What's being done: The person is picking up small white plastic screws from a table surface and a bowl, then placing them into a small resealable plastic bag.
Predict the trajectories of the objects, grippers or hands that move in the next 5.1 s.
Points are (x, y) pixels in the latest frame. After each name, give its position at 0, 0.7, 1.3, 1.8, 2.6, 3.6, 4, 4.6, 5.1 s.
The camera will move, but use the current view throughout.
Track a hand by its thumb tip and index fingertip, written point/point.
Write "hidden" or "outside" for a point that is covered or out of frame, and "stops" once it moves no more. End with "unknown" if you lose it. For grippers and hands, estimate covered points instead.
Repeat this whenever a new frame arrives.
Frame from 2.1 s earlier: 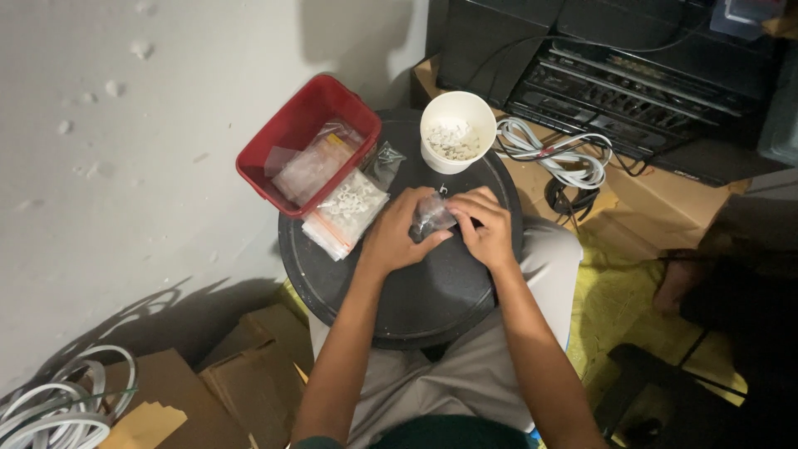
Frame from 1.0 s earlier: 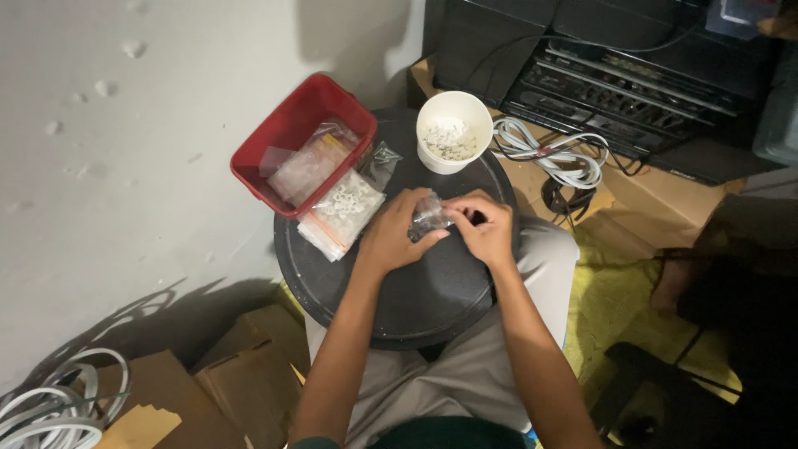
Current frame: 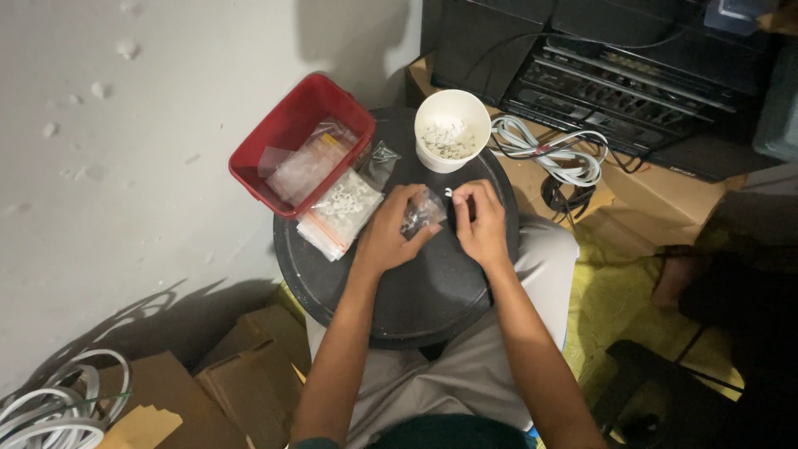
left hand: (439, 225)/(424, 190) (414, 211)/(412, 181) (443, 229)/(428, 191) (417, 208)/(415, 181) (425, 208)/(424, 186) (439, 225)/(428, 191) (437, 221)/(424, 188) (434, 216)/(420, 185) (441, 224)/(427, 189)
right hand: (459, 194)/(455, 196) (437, 208)/(434, 203) (453, 197)/(454, 197) (425, 223)/(427, 211) (441, 205)/(437, 198) (460, 196)/(470, 196) (455, 198)/(451, 193) (449, 201)/(461, 208) (454, 202)/(459, 223)

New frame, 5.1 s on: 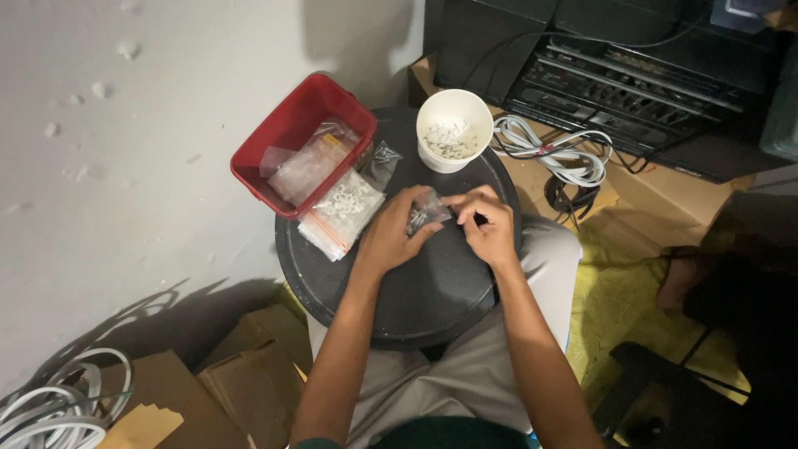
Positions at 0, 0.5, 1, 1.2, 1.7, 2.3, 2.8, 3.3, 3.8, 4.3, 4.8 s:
small clear resealable bag of white clips: (426, 212) (420, 201) (426, 208) (428, 208) (424, 206) (421, 199) (425, 205) (418, 198) (424, 211) (425, 212) (416, 203)
left hand: (443, 225)/(429, 189) (422, 211)/(417, 179) (438, 220)/(424, 183) (440, 224)/(424, 183) (433, 219)/(419, 182) (426, 209)/(413, 183) (437, 219)/(420, 182) (419, 210)/(411, 178) (443, 234)/(422, 175) (441, 228)/(429, 187) (421, 214)/(415, 178)
right hand: (456, 202)/(461, 224) (436, 210)/(440, 206) (468, 191)/(463, 189) (463, 193)/(459, 192) (458, 193)/(451, 189) (446, 194)/(447, 193) (455, 196)/(445, 209) (440, 202)/(439, 199) (441, 205)/(441, 202) (445, 203)/(446, 202) (437, 200)/(430, 187)

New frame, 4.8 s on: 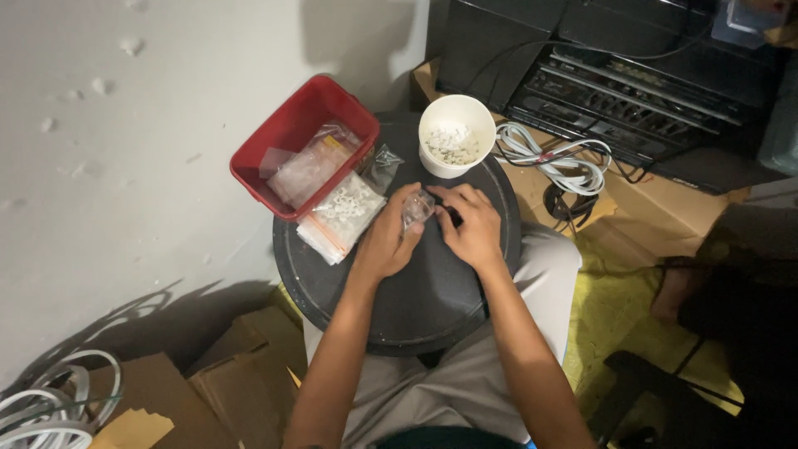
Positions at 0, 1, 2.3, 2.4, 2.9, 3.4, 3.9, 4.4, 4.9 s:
small clear resealable bag of white clips: (418, 208) (424, 213) (453, 216) (453, 215) (454, 222) stops
left hand: (423, 219)/(417, 183) (438, 227)/(423, 185) (447, 200)/(449, 198) (446, 199)/(449, 198) (442, 201)/(445, 200) (449, 204)/(448, 198) stops
right hand: (439, 206)/(432, 192) (457, 204)/(450, 196) (468, 198)/(470, 196) (471, 198)/(472, 196) (474, 201)/(474, 199) (472, 199)/(472, 197) (453, 209)/(457, 203) stops

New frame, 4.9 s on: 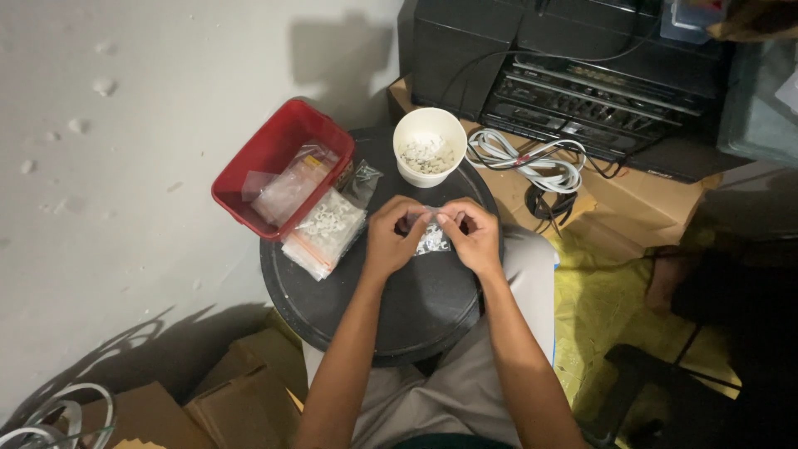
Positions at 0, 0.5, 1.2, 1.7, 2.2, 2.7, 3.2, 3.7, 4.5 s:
small clear resealable bag of white clips: (433, 233) (432, 235) (428, 238) (429, 241) (428, 240) (427, 223) (435, 220) (439, 222) (372, 246)
left hand: (430, 214)/(428, 210) (428, 213)/(427, 207) (432, 219)/(430, 212) (428, 217)/(429, 217) (431, 219)/(430, 216) (413, 210)/(410, 204) (416, 211)/(411, 211) (420, 212)/(419, 212) (344, 261)/(338, 255)
right hand: (436, 215)/(438, 209) (439, 213)/(439, 209) (438, 216)/(435, 215) (436, 216)/(433, 217) (432, 217)/(433, 215) (420, 235)/(430, 211) (444, 213)/(451, 199) (466, 203)/(470, 198) (381, 210)/(384, 203)

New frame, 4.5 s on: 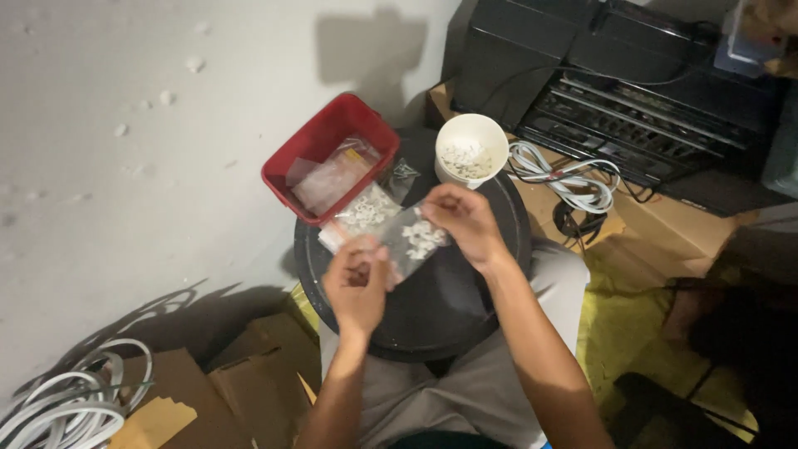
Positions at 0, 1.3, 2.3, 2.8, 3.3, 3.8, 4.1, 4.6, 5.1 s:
small clear resealable bag of white clips: (410, 241) (365, 221) stops
left hand: (382, 252)/(377, 245) (340, 233)/(326, 236) (334, 237)/(321, 235) (334, 236)/(322, 237) (332, 227)/(323, 235) (323, 232)/(315, 235) (328, 235)/(315, 235) (332, 232)/(320, 233) (323, 230)/(314, 233)
right hand: (423, 208)/(426, 201) (382, 184)/(399, 185) (385, 193)/(397, 185) (382, 184)/(408, 188) (379, 182)/(409, 187) (382, 184)/(399, 188) (384, 189)/(400, 188) (379, 183)/(403, 189) (381, 177)/(407, 188)

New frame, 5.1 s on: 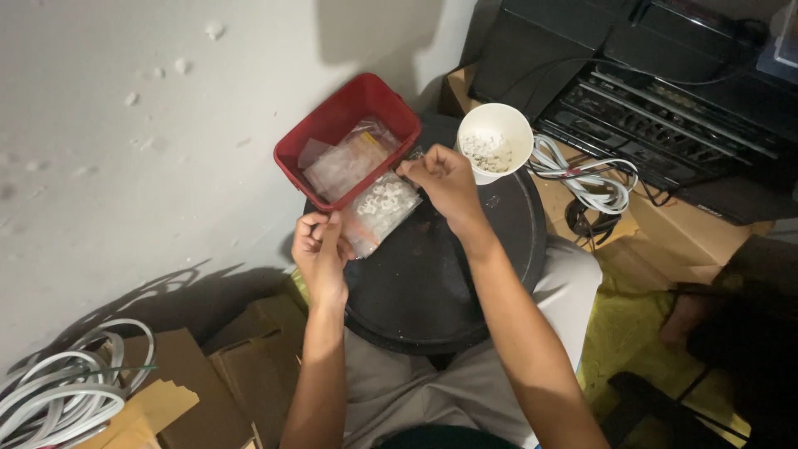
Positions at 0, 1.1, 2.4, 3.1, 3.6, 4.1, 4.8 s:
handful of small white plastic clips: hidden hidden hidden (481, 144) (496, 135) (504, 136) (487, 210)
left hand: (334, 218)/(325, 221) (455, 222)/(452, 197) (456, 221)/(458, 212) (456, 220)/(456, 211) (455, 219)/(455, 212) (454, 219)/(455, 212) (448, 220)/(452, 211)
right hand: (400, 166)/(429, 180) (466, 128)/(465, 128) (473, 124)/(472, 137) (480, 127)/(472, 128) (482, 134)/(477, 124) (500, 121)/(493, 121) (498, 198)/(484, 195)

